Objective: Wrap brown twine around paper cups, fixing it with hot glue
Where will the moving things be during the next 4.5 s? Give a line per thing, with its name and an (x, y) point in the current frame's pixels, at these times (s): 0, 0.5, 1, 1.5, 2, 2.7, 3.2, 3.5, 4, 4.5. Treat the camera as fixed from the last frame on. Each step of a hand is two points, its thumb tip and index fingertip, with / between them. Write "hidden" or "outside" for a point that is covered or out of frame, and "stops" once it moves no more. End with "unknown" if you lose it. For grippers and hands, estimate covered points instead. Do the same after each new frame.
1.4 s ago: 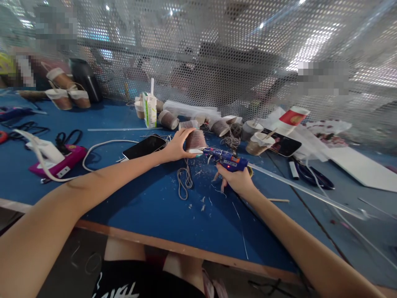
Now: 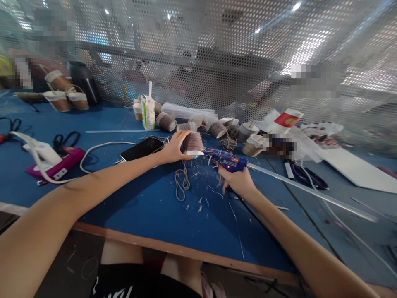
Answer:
twine-wrapped paper cup: (194, 144) (191, 137) (181, 129) (178, 127) (180, 129) (198, 151) (198, 155) stops
blue hot glue gun: (227, 160) (232, 160) (221, 176) stops
length of brown twine: (182, 181) (182, 181) (182, 181) (182, 181) (183, 178) (197, 184) (193, 184) stops
left hand: (193, 157)/(193, 132) (192, 148)/(187, 125) (181, 130)/(171, 119) (178, 128)/(167, 121) (179, 130)/(168, 121) (196, 165)/(199, 138) (197, 160)/(204, 140) (196, 150)/(204, 144) (196, 157)/(205, 145) (198, 158)/(207, 146)
right hand: (215, 169)/(224, 172) (221, 164)/(228, 169) (233, 171)/(243, 160) (178, 153)/(182, 156) (187, 146)/(188, 155) (223, 144)/(227, 157) (210, 155)/(213, 166) (210, 155)/(212, 164) (208, 156)/(211, 166) (207, 156)/(210, 167)

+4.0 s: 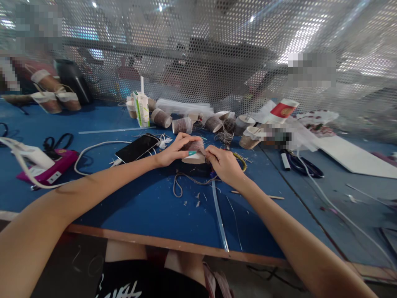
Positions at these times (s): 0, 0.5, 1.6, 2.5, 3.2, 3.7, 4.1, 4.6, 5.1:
twine-wrapped paper cup: (194, 152) (195, 153) (194, 153) (194, 150) (195, 133) (189, 135) (184, 141) (196, 154) (197, 161)
blue hot glue gun: (215, 171) (215, 171) (215, 171) (215, 171) (215, 171) (215, 171) (215, 171) (215, 171) (232, 169)
left hand: (191, 152)/(201, 140) (193, 153)/(202, 140) (195, 155)/(201, 141) (194, 164)/(201, 137) (188, 150)/(188, 119) (189, 151)/(178, 121) (182, 137)/(174, 118) (188, 152)/(196, 134) (189, 165)/(207, 137)
right hand: (203, 151)/(207, 160) (203, 151)/(207, 162) (203, 153)/(205, 161) (209, 148)/(209, 150) (224, 151)/(223, 146) (209, 148)/(202, 137) (222, 152)/(224, 145) (230, 151)/(227, 144) (230, 181)/(226, 165)

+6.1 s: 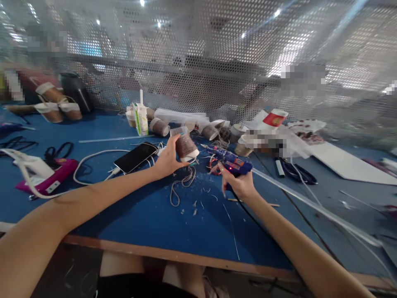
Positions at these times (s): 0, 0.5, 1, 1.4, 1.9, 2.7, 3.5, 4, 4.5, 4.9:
blue hot glue gun: (231, 161) (217, 169) (216, 170) (215, 171) (219, 171) (223, 167) (220, 165) (216, 173) stops
left hand: (189, 162)/(181, 133) (187, 161)/(179, 137) (188, 162)/(181, 138) (188, 161)/(182, 138) (188, 162)/(181, 138) (189, 162)/(180, 138) (192, 163)/(181, 137) (192, 165)/(180, 136) (190, 167)/(181, 134) (189, 169)/(190, 139)
right hand: (215, 166)/(222, 174) (208, 172)/(212, 178) unknown

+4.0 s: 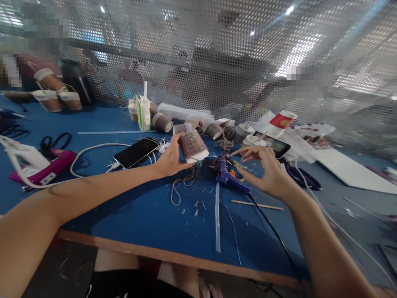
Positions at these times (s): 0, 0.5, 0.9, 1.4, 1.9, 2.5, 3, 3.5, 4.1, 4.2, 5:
twine-wrapped paper cup: (194, 147) (195, 146) (196, 153) (193, 155) (195, 154) (195, 154) (196, 153) (197, 152) (200, 159) (201, 162) (203, 163)
left hand: (196, 164)/(185, 133) (194, 165)/(187, 131) (193, 168)/(195, 136) (191, 163)/(196, 137) (194, 169)/(198, 136) (194, 167)/(198, 138) (196, 166)/(197, 138) (194, 167)/(192, 138) (194, 179)/(196, 141) (193, 181)/(198, 143) (197, 177)/(205, 146)
right hand: (235, 168)/(243, 160) (223, 164)/(220, 173) (232, 158)/(239, 167) (218, 167)/(225, 170) (229, 175)/(228, 178) (237, 167)/(231, 182) (207, 180)/(209, 187) (236, 163)/(232, 180) (208, 183)/(225, 157) (209, 180)/(221, 154) (206, 181)/(225, 163)

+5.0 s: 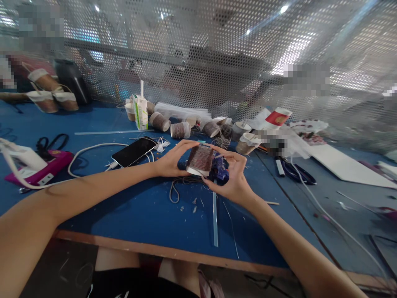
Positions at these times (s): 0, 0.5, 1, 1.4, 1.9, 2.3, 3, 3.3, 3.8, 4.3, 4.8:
twine-wrapped paper cup: (200, 161) (197, 152) (196, 151) (193, 145) (187, 137) (188, 138) stops
blue hot glue gun: (220, 171) (220, 171) (220, 171) (220, 171) (218, 170) (239, 155) (225, 171) (225, 171) (230, 169) (233, 166) (228, 163)
length of brown twine: (185, 182) (185, 182) (185, 182) (186, 178) (186, 174) stops
left hand: (194, 175)/(202, 143) (193, 168)/(195, 137) (193, 168)/(194, 136) (192, 161)/(189, 130) (190, 151)/(177, 126) (190, 152)/(178, 127) (190, 154)/(182, 129) (189, 154)/(181, 129) (190, 155)/(181, 129) (189, 154)/(179, 129) (191, 156)/(177, 128)
right hand: (203, 178)/(221, 160) (225, 178)/(230, 177) (227, 172)/(229, 177) (236, 157)/(243, 154) (223, 177)/(226, 171) (224, 159)/(228, 164) (208, 175)/(216, 175) (209, 174)/(215, 177) (211, 171)/(216, 172) (215, 167)/(219, 169) (217, 167)/(227, 167)

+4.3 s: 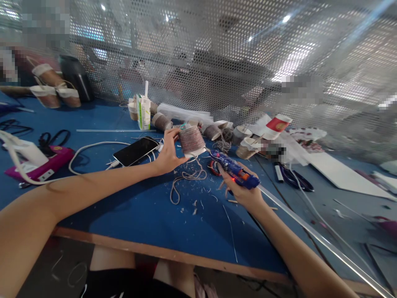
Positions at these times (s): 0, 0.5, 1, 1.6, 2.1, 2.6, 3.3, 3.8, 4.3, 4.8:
blue hot glue gun: (236, 170) (230, 166) (227, 171) stops
length of brown twine: (188, 175) (189, 176) (188, 176) (190, 177) (193, 175) (189, 177) (210, 190) (215, 180) (213, 171) (213, 168)
left hand: (191, 156)/(182, 131) (192, 158)/(180, 130) (192, 161)/(181, 129) (194, 163)/(184, 131) (195, 164)/(187, 131) (194, 161)/(183, 130) (193, 159)/(185, 131) (191, 163)/(189, 133) (189, 159)/(185, 130) (191, 162)/(188, 133)
right hand: (216, 170)/(220, 172) (218, 170)/(228, 171) (232, 172)/(239, 158) (276, 143)/(298, 139) (282, 139)/(282, 147) (291, 145)/(274, 142) (231, 150)/(240, 157) (232, 149)/(237, 157) (236, 155)/(232, 158) (236, 158)/(226, 174)

